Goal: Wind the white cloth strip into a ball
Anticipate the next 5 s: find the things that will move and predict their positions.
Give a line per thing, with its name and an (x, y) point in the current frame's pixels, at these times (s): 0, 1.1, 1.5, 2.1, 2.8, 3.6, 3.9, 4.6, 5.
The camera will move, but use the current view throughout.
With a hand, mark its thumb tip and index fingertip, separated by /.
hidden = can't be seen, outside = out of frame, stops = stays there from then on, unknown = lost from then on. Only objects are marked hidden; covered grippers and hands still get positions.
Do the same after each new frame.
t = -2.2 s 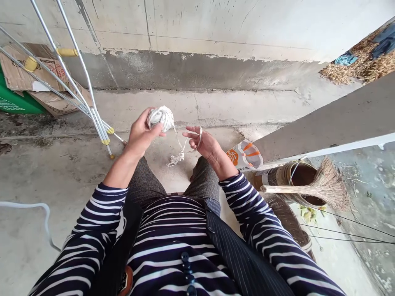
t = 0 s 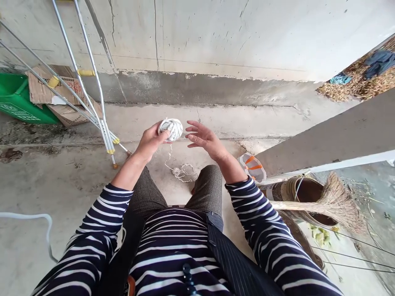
ball of white cloth strip: (171, 130) (198, 134) (203, 126) (194, 129) (181, 158) (200, 124) (192, 145) (187, 154) (184, 159)
left hand: (172, 130)/(173, 122) (194, 153)/(192, 157) (178, 162)/(174, 167) (188, 154)/(186, 162) (173, 140)/(171, 149) (188, 154)/(183, 164) (179, 149)/(174, 159) (187, 145)/(184, 156) (179, 145)/(177, 152)
right hand: (188, 138)/(186, 124) (195, 141)/(201, 129) (200, 132)/(207, 120) (189, 138)/(195, 125) (183, 167)/(178, 154) (196, 132)/(201, 120) (193, 152)/(189, 140) unknown

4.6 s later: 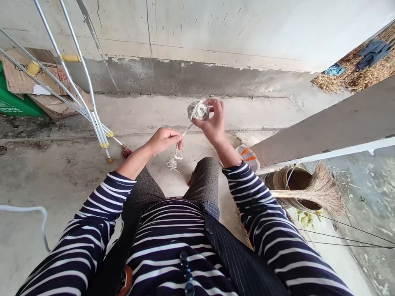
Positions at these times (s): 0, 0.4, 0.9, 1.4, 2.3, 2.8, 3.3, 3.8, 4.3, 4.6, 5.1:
ball of white cloth strip: (184, 147) (181, 152) (178, 126) (183, 133) (187, 137) (191, 126) (204, 113) (172, 131) (190, 117) (195, 126) (178, 151)
left hand: (185, 138)/(181, 149) (175, 138)/(174, 145) (173, 136)/(170, 146) (170, 142)/(168, 152) (175, 146)/(174, 147) (163, 141)/(161, 142) (160, 143)/(157, 144) (178, 143)/(177, 143) (173, 154)/(174, 159) (175, 159)/(173, 168) (174, 133)/(175, 140)

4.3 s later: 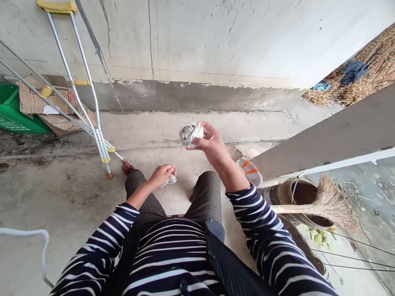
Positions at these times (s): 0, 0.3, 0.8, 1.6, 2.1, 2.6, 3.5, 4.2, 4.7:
ball of white cloth strip: (191, 135) (196, 142) (180, 166) (190, 160) (192, 155) (194, 156) (196, 153) (195, 149) (203, 150)
left hand: (175, 170)/(176, 175) (177, 174)/(175, 184) (176, 150)/(177, 156) (176, 160)/(176, 160) (173, 161)/(175, 160) (176, 159)/(177, 159) (180, 166)/(176, 172) (169, 160)/(170, 162) (167, 155)/(166, 161)
right hand: (191, 141)/(196, 126) (194, 148)/(197, 136) (183, 176)/(182, 160) (194, 167)/(190, 155) (195, 161)/(193, 149) (197, 162)/(195, 148) (199, 158)/(197, 145) (198, 155)/(195, 141) (206, 155)/(203, 140)

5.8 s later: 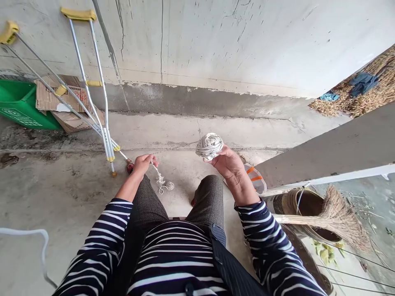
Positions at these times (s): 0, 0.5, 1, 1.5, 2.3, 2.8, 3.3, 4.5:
ball of white cloth strip: (209, 146) (193, 153) (210, 144) (191, 158) (208, 151) (205, 152) (209, 146) (203, 142)
left hand: (156, 154)/(156, 160) (185, 161)/(186, 154) (180, 170)/(177, 178) (190, 161)/(190, 159) (176, 170)/(177, 165) (185, 164)/(184, 172) (173, 165)/(175, 162) (187, 174)/(184, 184)
right hand: (213, 153)/(209, 139) (199, 158)/(193, 147) (216, 148)/(211, 136) (198, 162)/(191, 151) (212, 157)/(205, 141) (209, 157)/(202, 140) (212, 155)/(207, 136) (200, 144)/(207, 135)

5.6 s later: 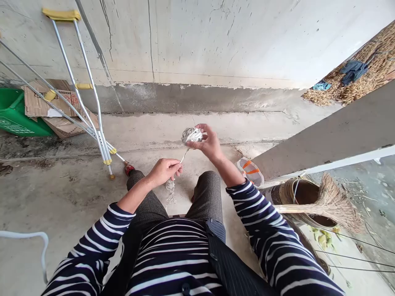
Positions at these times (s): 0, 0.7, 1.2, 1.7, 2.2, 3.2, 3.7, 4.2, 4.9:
ball of white cloth strip: (193, 136) (181, 166) (186, 157) (195, 144) (201, 133) (249, 98) (262, 85) (281, 69) (193, 129)
left hand: (184, 166)/(181, 174) (178, 156)/(178, 161) (179, 156)/(182, 159) (177, 167)/(179, 172) (177, 172)/(175, 172) (165, 171)/(167, 174) (152, 175)/(152, 176) (153, 161)/(155, 159) (190, 137)/(189, 145)
right hand: (185, 144)/(194, 131) (184, 174)/(180, 159) (191, 166)/(187, 145) (199, 152)/(195, 133) (205, 143)/(202, 119) (247, 108)/(256, 84) unknown

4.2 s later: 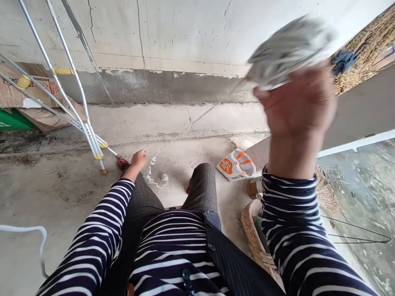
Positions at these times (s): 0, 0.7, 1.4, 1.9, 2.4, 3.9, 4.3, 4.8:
ball of white cloth strip: (290, 51) (189, 122) (285, 37) (197, 102) (183, 121) (186, 127) (187, 128) (194, 125)
left hand: (147, 155)/(149, 153) (185, 129)/(184, 138) (176, 164)/(177, 172) (173, 148)/(173, 142) (182, 133)/(181, 142) (186, 140)/(183, 135) (190, 144)/(188, 149) (183, 157)/(184, 165)
right hand: (261, 82)/(266, 45) (195, 123)/(189, 109) (268, 53)/(280, 26) (200, 108)/(199, 88) (189, 127)/(184, 111) (189, 134)/(191, 116) (186, 136)/(193, 120) (189, 131)/(197, 116)

